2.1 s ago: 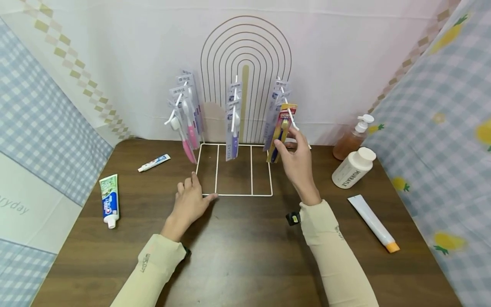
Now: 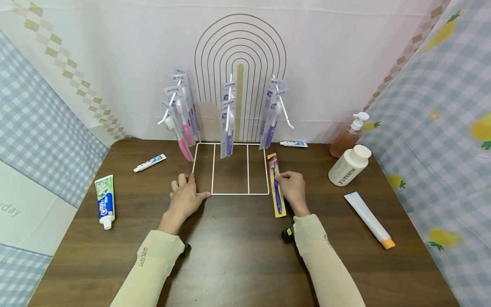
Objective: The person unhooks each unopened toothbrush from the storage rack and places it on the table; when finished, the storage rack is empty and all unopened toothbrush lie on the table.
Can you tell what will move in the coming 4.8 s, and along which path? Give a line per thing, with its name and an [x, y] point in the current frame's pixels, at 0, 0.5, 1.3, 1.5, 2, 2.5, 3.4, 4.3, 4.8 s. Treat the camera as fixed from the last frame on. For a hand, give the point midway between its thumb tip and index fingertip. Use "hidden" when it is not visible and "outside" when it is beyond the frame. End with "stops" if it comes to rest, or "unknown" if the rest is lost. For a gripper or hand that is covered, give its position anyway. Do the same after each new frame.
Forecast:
packaged purple toothbrush: [271, 122] [271, 122] [271, 122] [271, 122] [267, 123] [274, 124] [287, 174] [285, 188] [285, 188]
right hand: [278, 176] [278, 180] [280, 151] [280, 126] [274, 121] [280, 124] [290, 157] [286, 172] [287, 174]

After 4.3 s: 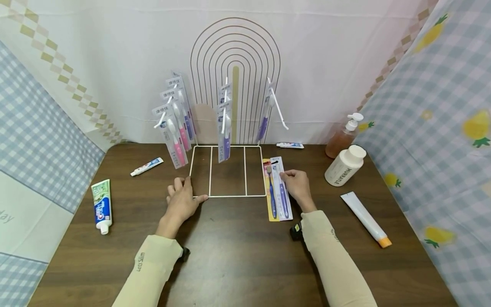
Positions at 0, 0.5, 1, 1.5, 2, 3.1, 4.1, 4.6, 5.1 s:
packaged purple toothbrush: [265, 113] [265, 113] [265, 113] [265, 113] [265, 113] [263, 116] [289, 163] [291, 184] [291, 188]
right hand: [283, 173] [284, 175] [285, 175] [285, 176] [284, 163] [261, 122] [291, 152] [292, 174] [294, 178]

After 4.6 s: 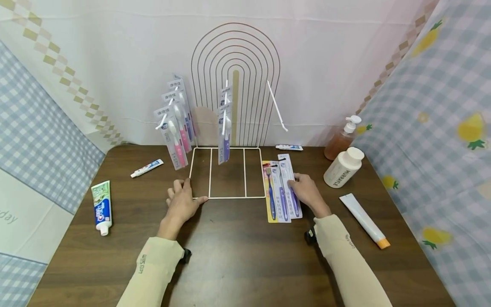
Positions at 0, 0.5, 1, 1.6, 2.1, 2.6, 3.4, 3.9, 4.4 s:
packaged purple toothbrush: [224, 136] [224, 136] [224, 136] [224, 136] [224, 136] [227, 133] [242, 134] [262, 149] [295, 173]
right hand: [292, 176] [293, 179] [292, 179] [280, 165] [232, 138] [230, 136] [245, 135] [266, 149] [298, 161]

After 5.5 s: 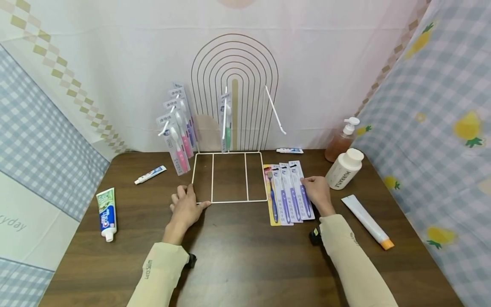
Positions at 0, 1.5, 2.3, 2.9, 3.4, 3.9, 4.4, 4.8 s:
packaged green toothbrush: [226, 124] [226, 124] [226, 124] [228, 122] [245, 139] [278, 162] [309, 183] [312, 190]
right hand: [304, 180] [290, 157] [233, 122] [232, 122] [251, 137] [284, 154] [313, 170] [315, 176]

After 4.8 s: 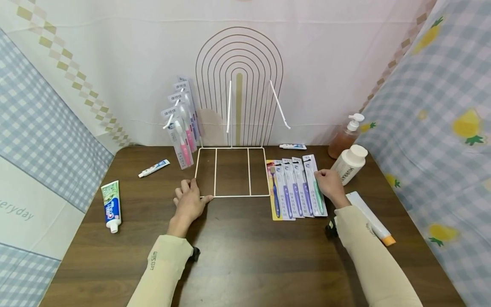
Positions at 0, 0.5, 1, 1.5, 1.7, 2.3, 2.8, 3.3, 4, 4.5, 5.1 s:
packaged green toothbrush: [315, 186] [314, 187] [313, 188] [313, 189] [308, 193] stops
packaged pink toothbrush: [180, 139] [180, 139] [180, 139] [180, 139] [180, 139] [180, 139] [180, 139] [178, 139] [195, 152] [196, 189] [180, 197]
left hand: [205, 186] [205, 186] [204, 186] [204, 186] [204, 186] [205, 185] [195, 178] [180, 148] [197, 161] [201, 189] [185, 194]
right hand: [317, 173] [317, 175] [316, 176] [317, 177] [312, 172] [265, 183] stops

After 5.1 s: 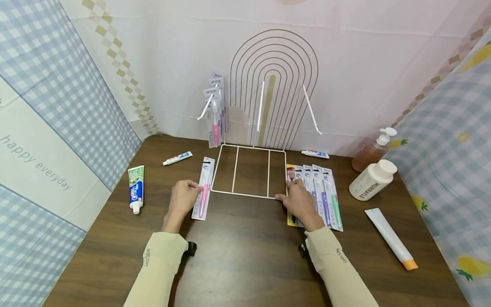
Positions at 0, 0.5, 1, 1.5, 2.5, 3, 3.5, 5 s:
packaged pink toothbrush: [213, 119] [213, 119] [213, 119] [213, 119] [218, 119] [227, 136] [218, 169] [196, 188]
left hand: [203, 188] [203, 188] [202, 188] [206, 148] [218, 128] [226, 144] [216, 172] [195, 187]

